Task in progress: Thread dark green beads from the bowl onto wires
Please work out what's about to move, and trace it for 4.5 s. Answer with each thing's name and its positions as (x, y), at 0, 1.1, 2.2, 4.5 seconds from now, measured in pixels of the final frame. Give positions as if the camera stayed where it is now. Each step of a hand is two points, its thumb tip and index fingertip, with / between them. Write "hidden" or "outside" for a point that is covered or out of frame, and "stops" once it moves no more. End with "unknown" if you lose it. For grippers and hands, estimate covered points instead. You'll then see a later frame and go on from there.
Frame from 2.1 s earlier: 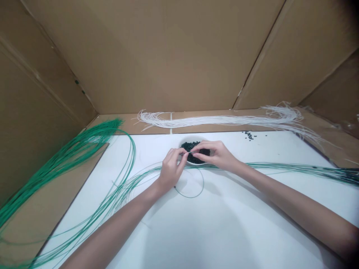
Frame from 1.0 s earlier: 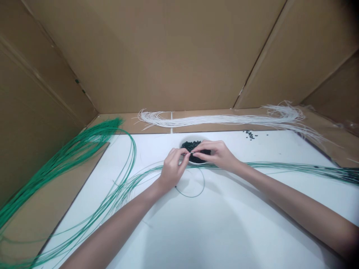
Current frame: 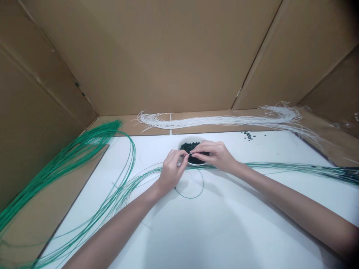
green wire with dark green beads: (193, 197) (193, 198) (193, 198) (195, 189)
left hand: (187, 158)/(188, 157) (187, 158)/(188, 157) (188, 159)/(189, 158) (187, 150)/(193, 148)
right hand: (195, 155)/(191, 156) (196, 156)/(191, 156) (195, 157)/(193, 156) (224, 129)/(221, 131)

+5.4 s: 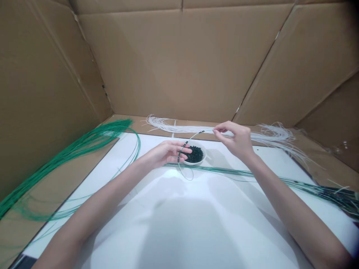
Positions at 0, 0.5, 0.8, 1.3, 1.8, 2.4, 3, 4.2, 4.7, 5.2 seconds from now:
green wire with dark green beads: (187, 179) (187, 179) (186, 178) (186, 179) (182, 191) (184, 188) (183, 189) stops
left hand: (179, 155)/(189, 147) (181, 154)/(189, 147) (179, 156)/(188, 147) (179, 156)/(188, 147) (191, 151)/(192, 151) (189, 146)/(189, 149) (189, 147)/(190, 149) stops
right hand: (218, 132)/(215, 133) (219, 132)/(216, 133) (218, 131)/(215, 133) (219, 131)/(215, 133) (198, 149)/(194, 151) (202, 144)/(198, 143) (198, 144)/(195, 146) (198, 143)/(194, 141) (192, 147)/(189, 152) (189, 151)/(186, 151)

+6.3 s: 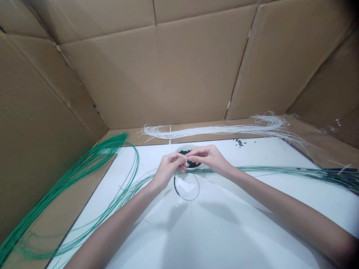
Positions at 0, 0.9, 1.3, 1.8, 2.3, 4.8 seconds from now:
green wire with dark green beads: (188, 200) (188, 142) (180, 146) (179, 149) (185, 151) hidden
left hand: (188, 158)/(188, 162) (183, 156)/(187, 158) (172, 153)/(172, 158) (180, 149)/(182, 145) (176, 143)/(177, 140) unknown
right hand: (190, 158)/(186, 160) (215, 127)/(214, 130) (213, 151)/(213, 150) (183, 150)/(177, 146) (181, 146)/(175, 138) unknown

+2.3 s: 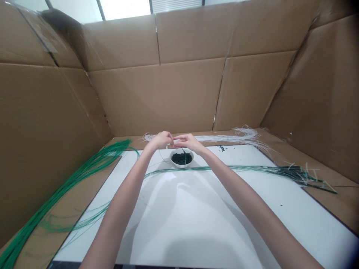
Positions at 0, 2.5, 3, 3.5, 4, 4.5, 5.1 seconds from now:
green wire with dark green beads: (178, 149) hidden hidden (196, 169) hidden hidden hidden

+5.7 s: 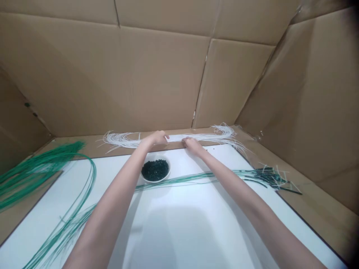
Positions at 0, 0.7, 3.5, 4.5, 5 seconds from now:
thin white wire: hidden hidden (90, 122) (115, 129) (41, 158)
left hand: (168, 144)/(169, 140) (158, 145)/(161, 142) (127, 121)/(137, 117) outside/(38, 123) outside/(0, 157)

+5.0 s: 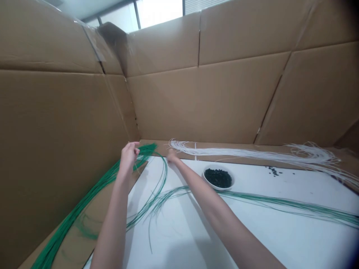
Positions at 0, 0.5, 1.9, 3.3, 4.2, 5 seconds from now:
thin white wire: (153, 149) (140, 157) (178, 148) (238, 130) (221, 171) (220, 162)
thin green wire: hidden hidden (182, 164) (238, 130) (227, 163) (220, 162)
left hand: (136, 145)/(140, 144) (136, 151)/(135, 156) (176, 145)/(171, 147) unknown

